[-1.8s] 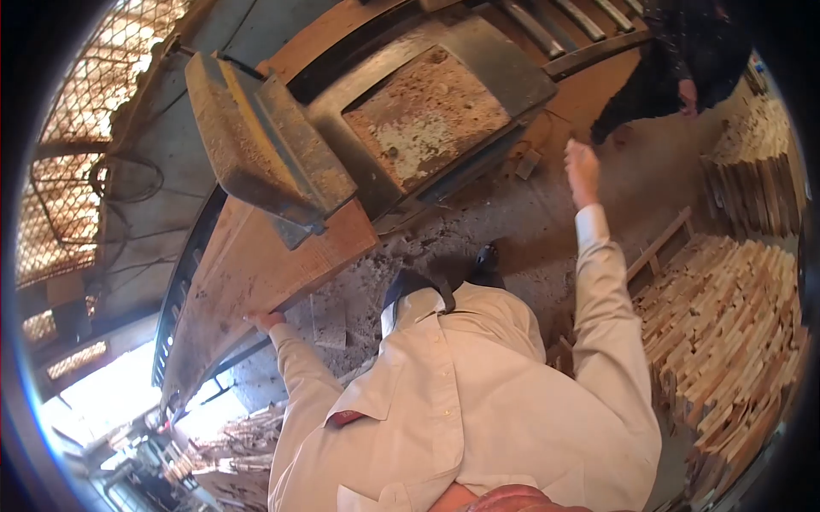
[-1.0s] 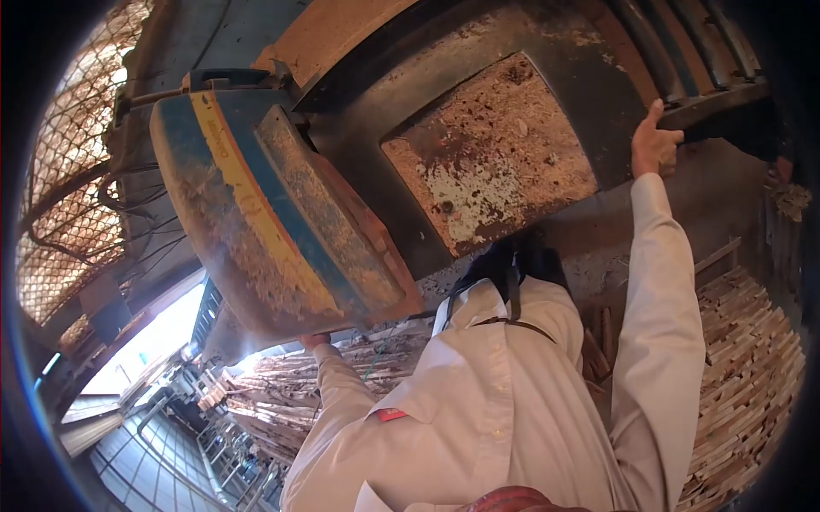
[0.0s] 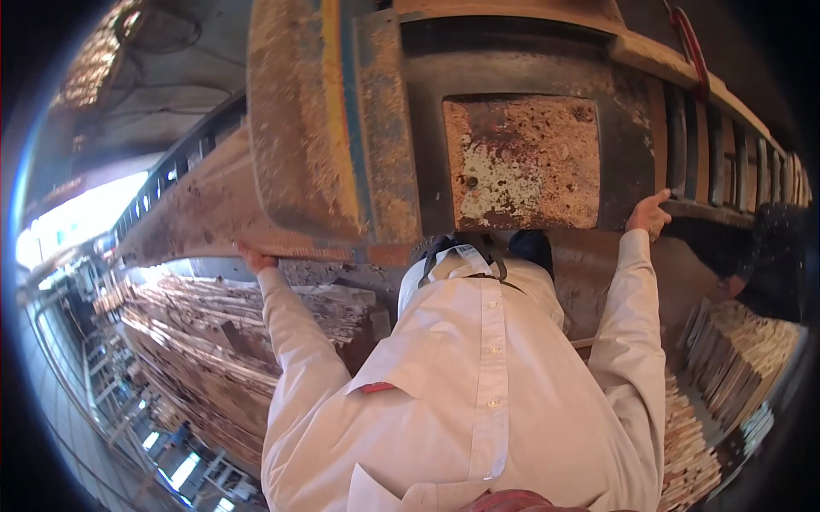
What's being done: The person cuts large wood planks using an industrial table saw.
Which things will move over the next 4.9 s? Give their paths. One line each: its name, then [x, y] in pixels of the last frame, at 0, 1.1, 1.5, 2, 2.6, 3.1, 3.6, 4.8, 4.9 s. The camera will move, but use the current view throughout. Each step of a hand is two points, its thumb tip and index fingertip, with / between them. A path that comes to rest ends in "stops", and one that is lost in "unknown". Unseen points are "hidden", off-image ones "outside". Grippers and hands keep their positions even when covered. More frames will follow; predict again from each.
long wide wood plank: [211, 205] [251, 185] [248, 184] [232, 192] [234, 207] [228, 217] [230, 224] [286, 249] [288, 248]
left hand: [257, 244]/[238, 234] [240, 243]/[237, 237] [237, 243]/[238, 235] [233, 242]/[251, 234] [263, 258]/[274, 247] [354, 253]/[361, 242] [362, 259]/[363, 247] [475, 311]/[491, 301] [478, 316]/[492, 311]
right hand: [667, 188]/[662, 219] [671, 194]/[662, 218] [674, 195]/[662, 217] [672, 195]/[657, 215] [670, 196]/[654, 210] [667, 199]/[656, 215] [667, 196]/[658, 214] [528, 165]/[535, 161] [517, 152]/[528, 153]

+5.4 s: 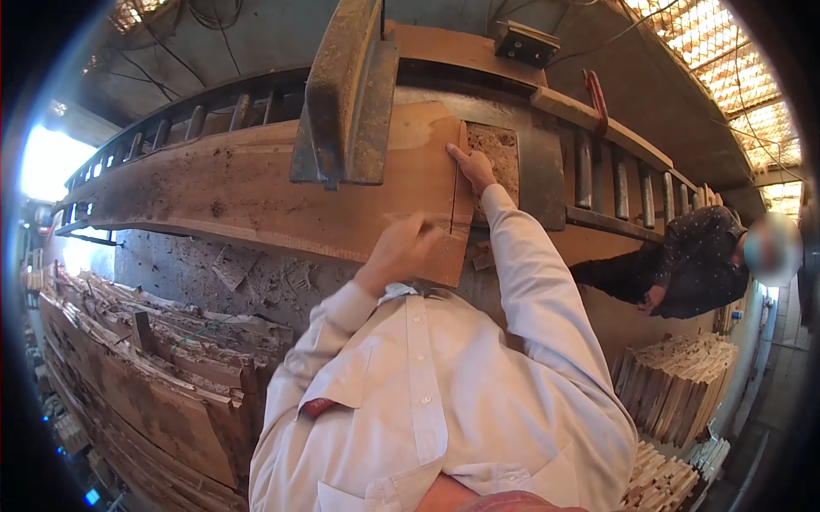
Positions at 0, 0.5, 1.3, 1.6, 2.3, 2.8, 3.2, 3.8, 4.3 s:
long wide wood plank: [250, 186] [257, 184] [275, 178] [275, 178] [221, 209] [225, 191] [237, 170] [257, 148] [261, 144]
thin wood offcut strip: [463, 179] [530, 172] [454, 198] [292, 288] [315, 335] [286, 255] hidden hidden hidden
left hand: [439, 234]/[431, 225] [452, 150]/[442, 127] [439, 260]/[436, 249] [324, 336]/[323, 316] [318, 337]/[323, 346] [291, 258]/[295, 259] [232, 239]/[247, 233] [247, 198]/[256, 202] [257, 198]/[262, 204]
right hand: [449, 147]/[457, 158] [545, 133]/[538, 147] [498, 175]/[481, 175] [484, 228]/[474, 235] [452, 239]/[446, 246] [462, 231]/[455, 232] [483, 231]/[475, 235] [548, 209]/[532, 219] [554, 210]/[546, 226]

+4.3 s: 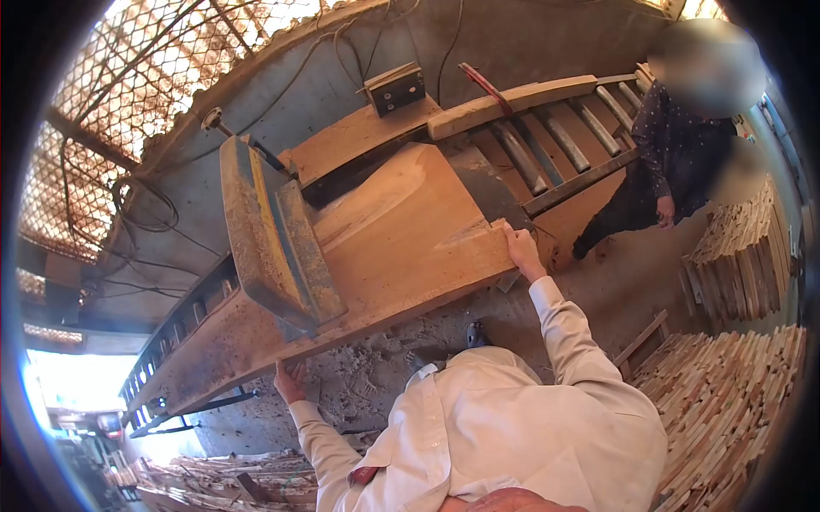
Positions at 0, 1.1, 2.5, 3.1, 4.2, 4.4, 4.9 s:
long wide wood plank: [250, 326] [251, 331] [255, 341] [254, 338] [268, 334] [265, 336] [252, 341]
left hand: [276, 359]/[284, 359] [277, 360]/[291, 357] [387, 395]/[392, 399] [397, 389]/[404, 394] [400, 391]/[401, 391] [394, 391]/[398, 394] [405, 407]/[407, 412]

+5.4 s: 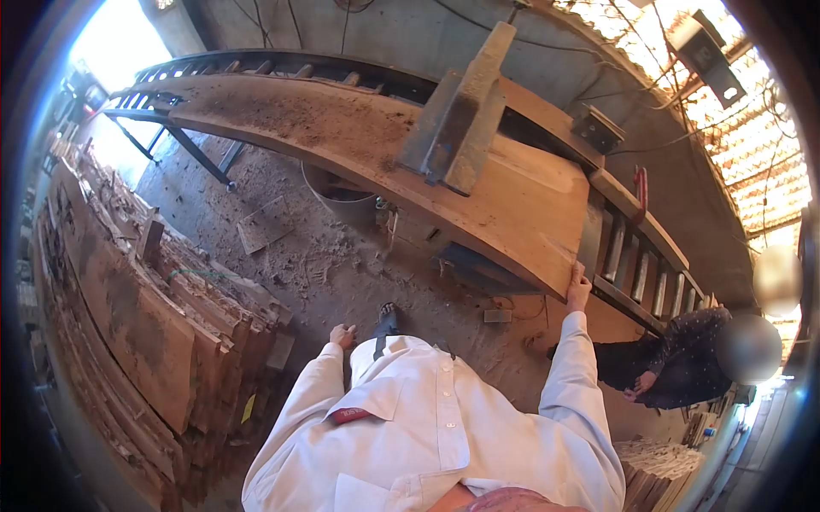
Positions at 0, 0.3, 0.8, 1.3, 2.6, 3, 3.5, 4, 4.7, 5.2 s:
long wide wood plank: [365, 134] [361, 147] [378, 218] [386, 248] [468, 278] [404, 241] [375, 250] [361, 260] [371, 229] [393, 216]
left hand: [356, 324]/[353, 332] [358, 337]/[356, 343] [442, 332]/[452, 335] [468, 359]/[472, 366] [564, 358]/[551, 354] [481, 337]/[474, 304] [359, 327]/[379, 330] [377, 341]/[388, 342] [388, 308]/[400, 314] [407, 295]/[415, 299]
right hand: [578, 263]/[575, 277] [569, 282]/[566, 293] [545, 356]/[536, 358] [570, 394]/[554, 389] [572, 349]/[581, 338] [604, 343]/[600, 330] [561, 332]/[547, 337] [537, 339]/[523, 345] [546, 307]/[538, 313] [557, 296]/[550, 311]

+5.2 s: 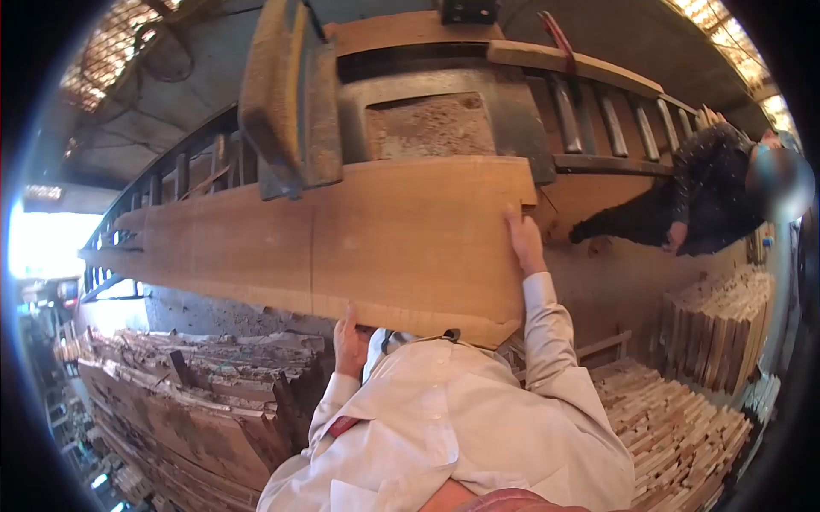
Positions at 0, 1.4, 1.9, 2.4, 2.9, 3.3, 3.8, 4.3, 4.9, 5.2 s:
long wide wood plank: [295, 250] [254, 147] [234, 179] [222, 223] [238, 220] [232, 219] [220, 217] [214, 222] [222, 211] [236, 196]
left hand: [350, 307]/[363, 302] [416, 212]/[427, 229] [391, 311]/[392, 318] [420, 365]/[424, 372] [392, 359]/[397, 364] [386, 356]/[390, 361] [377, 351]/[381, 354] [402, 351]/[408, 358] [389, 343]/[396, 348] [391, 348]/[392, 354]
right hand: [511, 211]/[518, 226] [515, 184]/[507, 195] [511, 183]/[503, 188] [511, 183]/[506, 186] [504, 188]/[503, 185] [504, 188]/[503, 187] [506, 185]/[503, 187] [507, 185]/[505, 188] [506, 184]/[505, 185] [509, 185]/[506, 191]

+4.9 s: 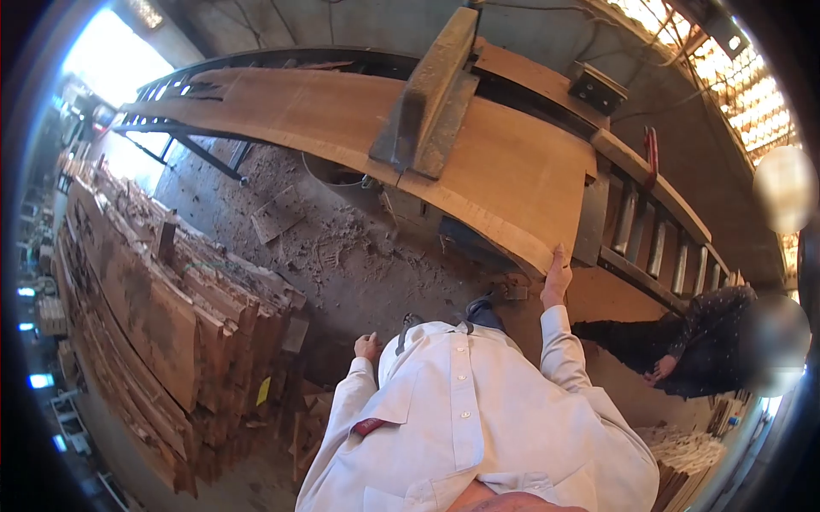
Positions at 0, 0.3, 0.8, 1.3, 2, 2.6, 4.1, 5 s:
long wide wood plank: [340, 115] [378, 108] [452, 88] [526, 90] [320, 88] [301, 75] [376, 17] [376, 17]
short notched wood board: hidden hidden hidden [529, 177] [547, 238] [573, 246] [618, 233] [643, 138]
left hand: [375, 331]/[379, 338] [374, 336]/[371, 343] [380, 314]/[375, 322] [399, 300]/[390, 307] [341, 168]/[350, 175] [347, 141]/[355, 145] [556, 220]/[557, 201] [642, 244]/[641, 186]
right hand: [560, 246]/[555, 247] [561, 248]/[553, 253] [566, 251]/[558, 254] [562, 254]/[556, 250] [612, 316]/[604, 308] [654, 323]/[646, 317] [686, 321]/[684, 315] [693, 210]/[677, 185]

